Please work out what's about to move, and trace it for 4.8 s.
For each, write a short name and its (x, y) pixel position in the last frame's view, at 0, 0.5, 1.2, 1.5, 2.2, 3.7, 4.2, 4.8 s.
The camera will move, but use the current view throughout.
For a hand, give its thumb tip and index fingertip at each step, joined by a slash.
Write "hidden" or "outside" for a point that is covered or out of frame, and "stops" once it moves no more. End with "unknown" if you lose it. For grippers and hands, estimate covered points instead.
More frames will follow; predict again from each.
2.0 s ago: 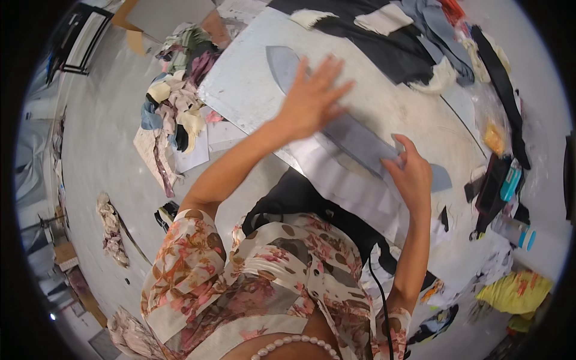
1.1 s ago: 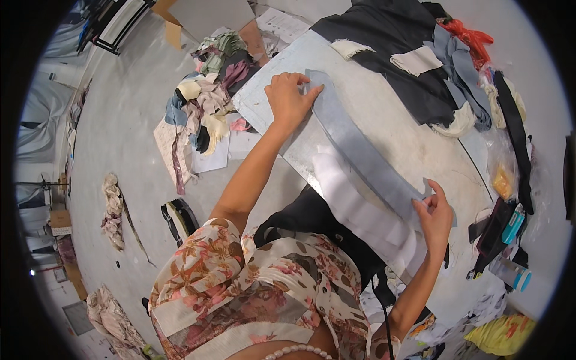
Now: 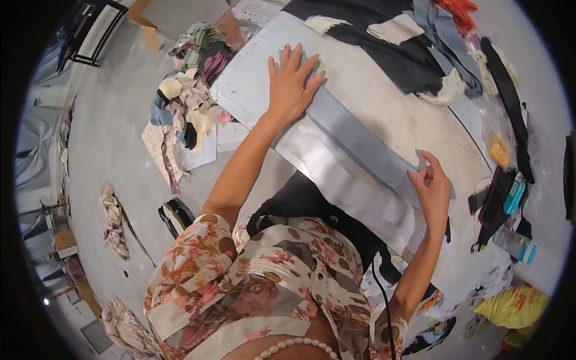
stack of curved blue-grey fabric pieces: (360, 144) (363, 145) (361, 141) (374, 155) (367, 150) (397, 150) (410, 153) (413, 147)
left hand: (322, 80)/(315, 58) (349, 104)/(350, 71) (385, 169)/(404, 140) (384, 178)/(402, 146) (385, 178)/(403, 144) (412, 176)/(439, 173) (411, 169)/(434, 161) (412, 162)/(434, 151)
right hand: (411, 176)/(421, 156) (408, 180)/(422, 155) (413, 182)/(427, 156) (438, 198)/(454, 178) (435, 172)/(434, 176) (405, 244)/(423, 233) (351, 304)/(352, 307) (325, 306)/(322, 305)

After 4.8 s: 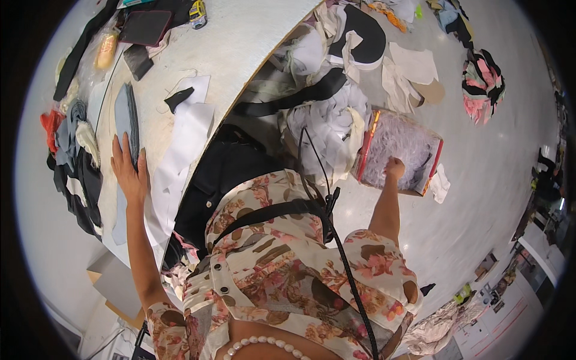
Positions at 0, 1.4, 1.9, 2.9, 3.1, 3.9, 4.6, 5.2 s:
stack of curved blue-grey fabric pieces: (128, 157) (132, 175) (129, 183) (102, 217) (102, 217) (141, 174) (114, 193) (116, 198)
bunch of thin translucent white strips: hidden (467, 79) (161, 5) (79, 69) (85, 66) (113, 55) stops
thin translucent white tie strip: hidden hidden hidden hidden (66, 108) (159, 67) (159, 104) (161, 102)
left hand: (141, 151)/(125, 134) (157, 140)/(139, 122) (161, 146)/(141, 125) (67, 95)/(69, 78) (56, 106)/(77, 88) (152, 90)/(137, 90) (130, 100)/(126, 86) (121, 127)/(116, 123)
right hand: (388, 156)/(388, 159) (440, 74)/(443, 87) outside (51, 100)/(54, 91) (50, 126)/(65, 102) (147, 63)/(160, 65) (162, 105)/(161, 109) (162, 107)/(164, 102)

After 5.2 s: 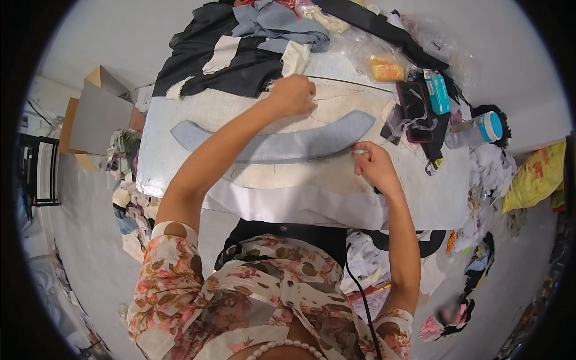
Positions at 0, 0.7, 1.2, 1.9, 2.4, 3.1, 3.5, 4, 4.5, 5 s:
thin translucent white tie strip: (355, 150) (349, 152) (352, 121) (359, 124) (342, 118) (351, 130) (341, 137) (345, 133) (352, 136) (352, 137)
left hand: (310, 105)/(310, 95) (346, 92)/(342, 96) (359, 96)/(358, 100) (351, 129)/(353, 127) (350, 132)/(348, 130) (343, 129)/(348, 125) (344, 128)/(351, 125) (326, 128)/(330, 125) (353, 130)/(347, 131) (346, 140)/(350, 137)
right hand: (354, 156)/(353, 151) (351, 169)/(354, 169) (349, 130)/(352, 117) (366, 119)/(366, 110) (368, 112)/(362, 109) (363, 131)/(359, 134) (358, 132)/(353, 119) (363, 147)/(367, 151) (362, 149)/(366, 152) (359, 140)/(357, 132)

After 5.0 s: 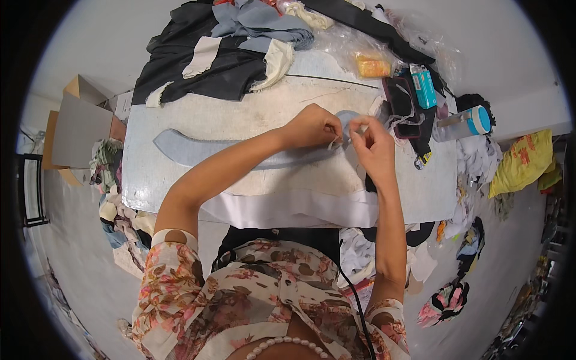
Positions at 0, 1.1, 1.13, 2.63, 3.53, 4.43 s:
stack of curved blue-grey fabric pieces: (261, 157) (261, 157) (261, 157) (261, 157) (234, 157) (229, 154)
thin translucent white tie strip: hidden hidden hidden (401, 115) (201, 104) (185, 113)
left hand: (335, 140)/(339, 136) (335, 131)/(340, 129) (335, 130)/(339, 129) (312, 132)/(320, 121) (149, 127)/(155, 146) (189, 139)/(173, 136)
right hand: (349, 139)/(346, 131) (347, 138)/(345, 131) (349, 137)/(346, 130) (405, 110)/(402, 116) (204, 99)/(214, 111) (187, 113)/(200, 114)

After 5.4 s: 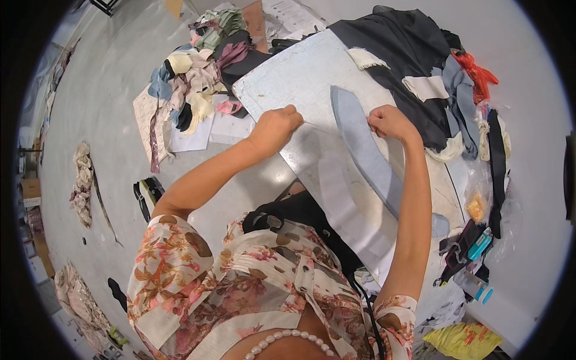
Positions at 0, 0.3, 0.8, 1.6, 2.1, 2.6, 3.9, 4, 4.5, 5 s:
thin translucent white tie strip: (322, 127) (322, 129) (368, 121) (361, 121) (364, 120) (364, 113) (367, 116) (367, 117) (358, 120) (365, 123)
left hand: (298, 125)/(297, 122) (286, 133)/(288, 132) (314, 131)/(311, 135) (354, 126)/(358, 124) (360, 123)/(358, 120) (353, 122)/(361, 121) (363, 116)/(358, 124) (360, 115)/(357, 121) (359, 128)/(363, 121) (360, 116)/(357, 114)
right hand: (367, 120)/(376, 132) (368, 119)/(376, 131) (386, 115)/(391, 125) (388, 94)/(379, 94) (369, 121)/(372, 125) (368, 116)/(360, 109) (376, 118)/(378, 118) (378, 119)/(380, 119) (367, 124)/(365, 125) (374, 134)/(378, 137)

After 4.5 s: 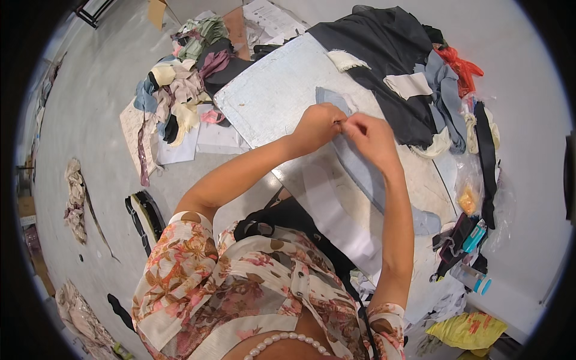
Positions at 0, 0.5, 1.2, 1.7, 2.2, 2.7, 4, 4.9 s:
thin translucent white tie strip: (341, 123) (348, 125) (347, 116) (343, 114) stops
left hand: (343, 130)/(346, 123) (343, 118)/(339, 116) (340, 117)/(346, 114) (336, 115)/(336, 112) (333, 115)/(338, 112) (334, 114)/(339, 112) stops
right hand: (350, 127)/(348, 128) (358, 136)/(362, 139) (347, 121)/(346, 117) (354, 115)/(349, 113) (349, 115)/(340, 108) (351, 114)/(341, 110) (346, 117)/(343, 120) (349, 114)/(342, 112)

